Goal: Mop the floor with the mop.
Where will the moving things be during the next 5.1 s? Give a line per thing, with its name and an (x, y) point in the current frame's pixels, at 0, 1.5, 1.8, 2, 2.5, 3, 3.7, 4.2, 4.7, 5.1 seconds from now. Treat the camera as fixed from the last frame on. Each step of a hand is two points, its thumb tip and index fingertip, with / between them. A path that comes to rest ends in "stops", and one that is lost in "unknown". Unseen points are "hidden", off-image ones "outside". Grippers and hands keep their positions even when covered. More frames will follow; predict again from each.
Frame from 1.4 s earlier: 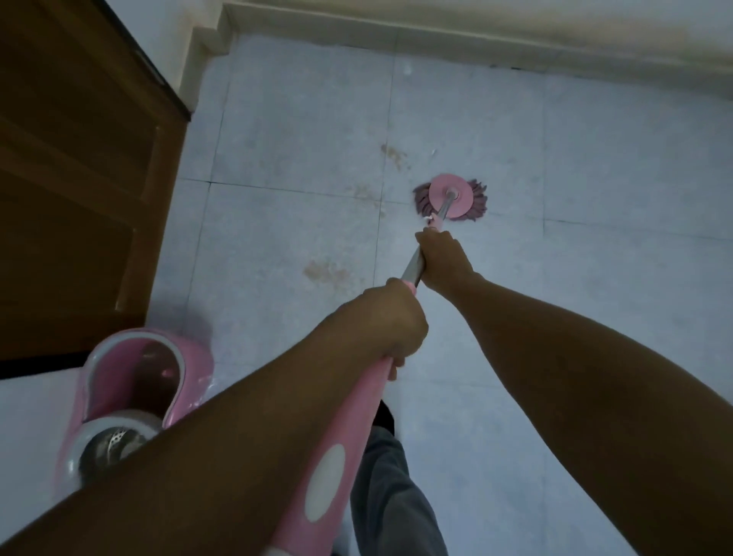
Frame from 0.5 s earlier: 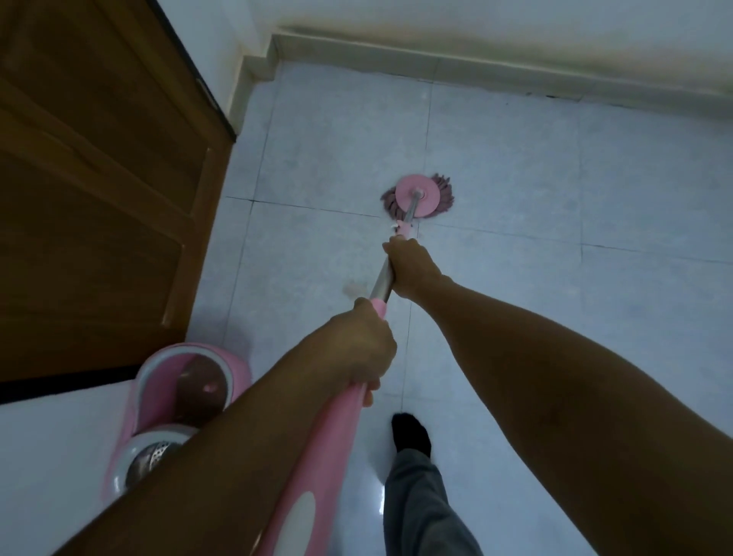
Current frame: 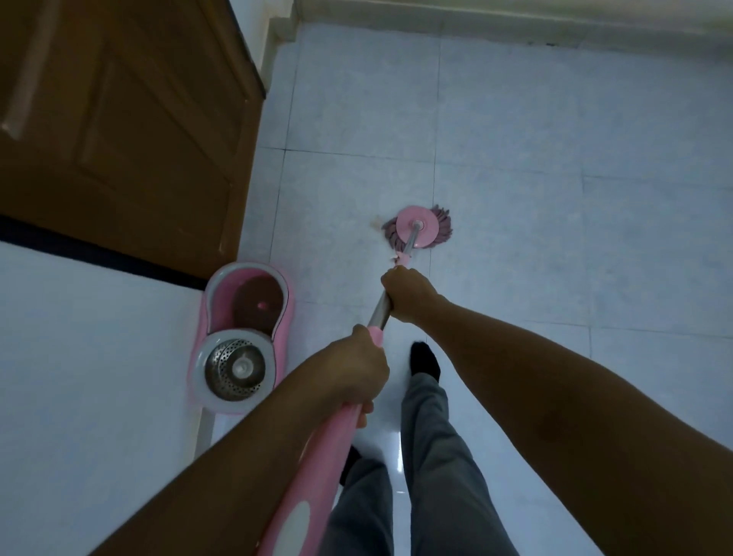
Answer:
pink spin mop: (380, 312) (430, 314) (359, 408) (338, 400) (377, 236) (399, 154) (312, 350) (347, 331) (379, 268) (306, 374)
left hand: (385, 347)/(370, 330) (435, 354)/(428, 343) (354, 478)/(347, 457) (330, 467)/(330, 460) (380, 251)/(371, 248) (402, 162)/(395, 168) (301, 403)/(302, 424) (340, 380)/(333, 366) (382, 298)/(372, 301) (235, 427)/(261, 449)
right hand: (393, 297)/(392, 290) (442, 299)/(440, 293) (376, 376)/(373, 369) (357, 368)/(352, 360) (390, 227)/(385, 221) (411, 156)/(406, 150) (331, 334)/(329, 331) (361, 313)/(358, 307) (394, 263)/(388, 255) (340, 357)/(327, 350)

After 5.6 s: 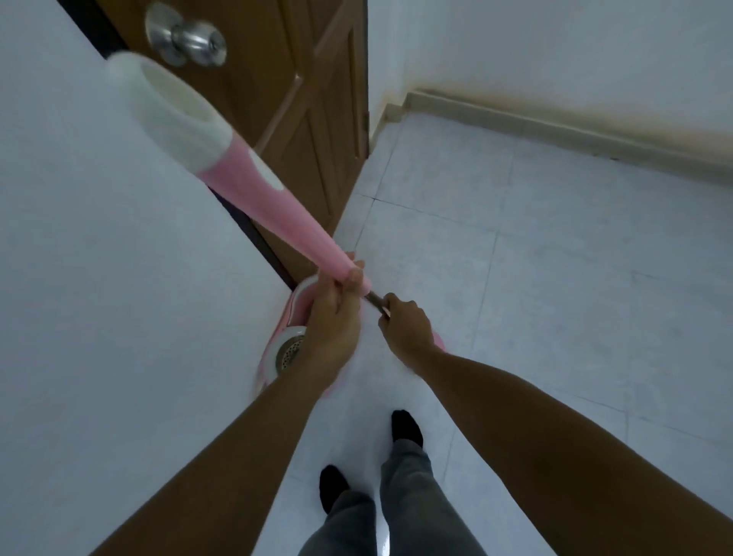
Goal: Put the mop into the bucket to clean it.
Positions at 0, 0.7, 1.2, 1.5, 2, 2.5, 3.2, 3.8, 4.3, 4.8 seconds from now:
pink spin mop: (376, 302) (387, 197) (297, 121) (234, 102) (238, 207) (236, 213) (250, 225) (227, 212) (240, 199) (245, 183)
left hand: (361, 268)/(362, 257) (343, 27)/(365, 37) outside outside (208, 115)/(199, 107) (213, 113)/(174, 129) (234, 148)/(213, 146) (177, 112)/(164, 81) (197, 104)/(180, 71) (208, 77)/(187, 42)
right hand: (382, 315)/(383, 309) (422, 312)/(419, 266) (303, 191)/(317, 205) (262, 181)/(276, 193) (248, 216)/(254, 216) (236, 226)/(246, 219) (241, 239)/(259, 231) (238, 222)/(242, 218) (247, 212)/(254, 210) (253, 196)/(260, 193)

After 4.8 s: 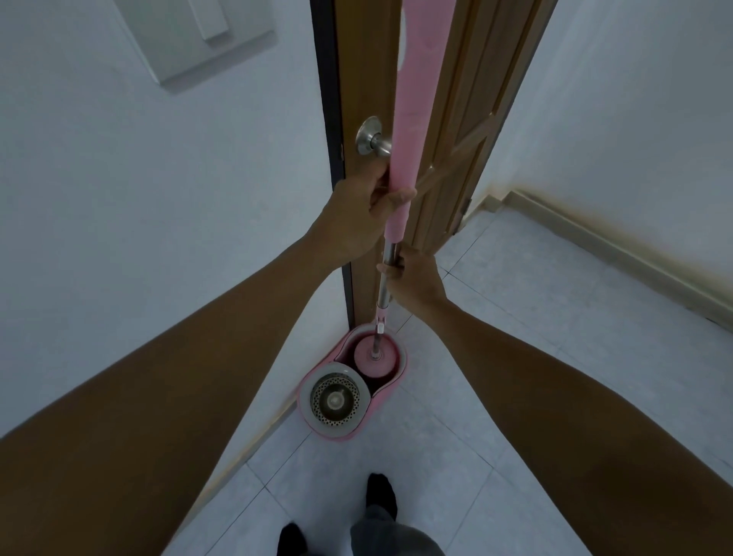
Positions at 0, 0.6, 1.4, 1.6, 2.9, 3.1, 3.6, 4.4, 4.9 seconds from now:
pink spin mop: (389, 259) (352, 236) (252, 334) (270, 336) (324, 292) (328, 302) (332, 308) (336, 278) (331, 316)
left hand: (411, 196)/(403, 167) (373, 121)/(359, 90) (229, 252)/(230, 205) (266, 276)/(261, 240) (338, 233)/(337, 216) (339, 251)/(338, 237) (350, 261)/(346, 251) (358, 214)/(355, 203) (348, 278)/(346, 265)
right hand: (383, 264)/(388, 263) (350, 236)/(366, 239) (264, 320)/(273, 309) (280, 332)/(285, 324) (326, 299)/(329, 296) (327, 311)/(329, 305) (331, 314)/(332, 312) (337, 285)/(339, 283) (333, 325)/(331, 322)

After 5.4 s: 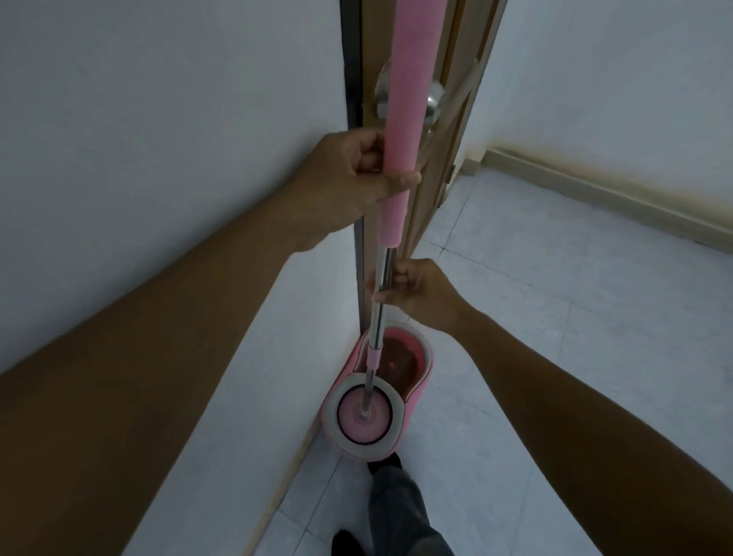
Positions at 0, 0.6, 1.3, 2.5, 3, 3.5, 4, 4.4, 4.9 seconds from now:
pink spin mop: (384, 275) (371, 304) (367, 312) (366, 357) (358, 311) (355, 295) (360, 302) (352, 301) (359, 309)
left hand: (414, 182)/(407, 148) (398, 228)/(382, 206) (390, 239)/(376, 220) (380, 325)/(373, 312) (374, 255)/(368, 233) (382, 218)/(346, 187) (377, 229)/(360, 203) (373, 226)/(345, 199) (386, 233)/(358, 202)
right hand: (378, 299)/(373, 280) (370, 317)/(367, 309) (357, 325)/(359, 311) (359, 368)/(356, 368) (361, 330)/(353, 316) (336, 334)/(344, 313) (368, 411)/(368, 384) (374, 361)/(367, 354) (378, 391)/(369, 391)

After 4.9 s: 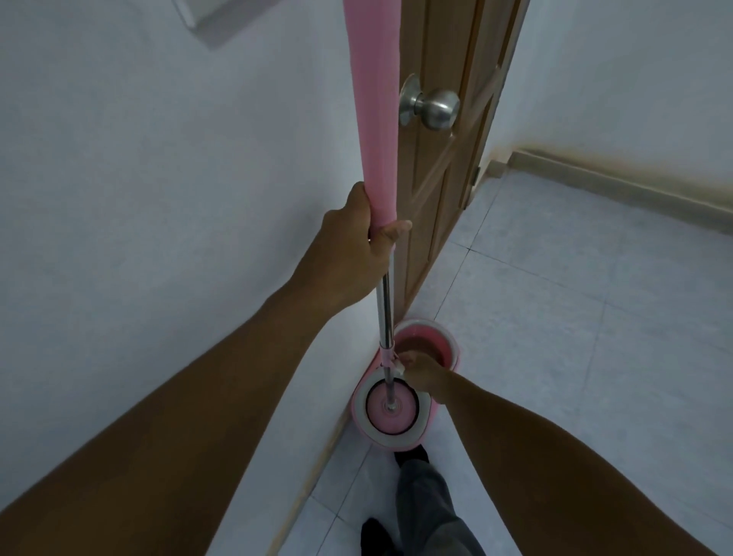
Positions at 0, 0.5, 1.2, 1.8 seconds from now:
pink spin mop: (385, 293) (383, 297) (341, 323) (345, 351)
left hand: (407, 218)/(383, 194) (403, 217)/(377, 197) (326, 254)/(315, 259) (347, 318)/(319, 317)
right hand: (403, 375)/(395, 375) (393, 358)/(392, 360) (351, 337)/(354, 339) (391, 354)/(374, 346)

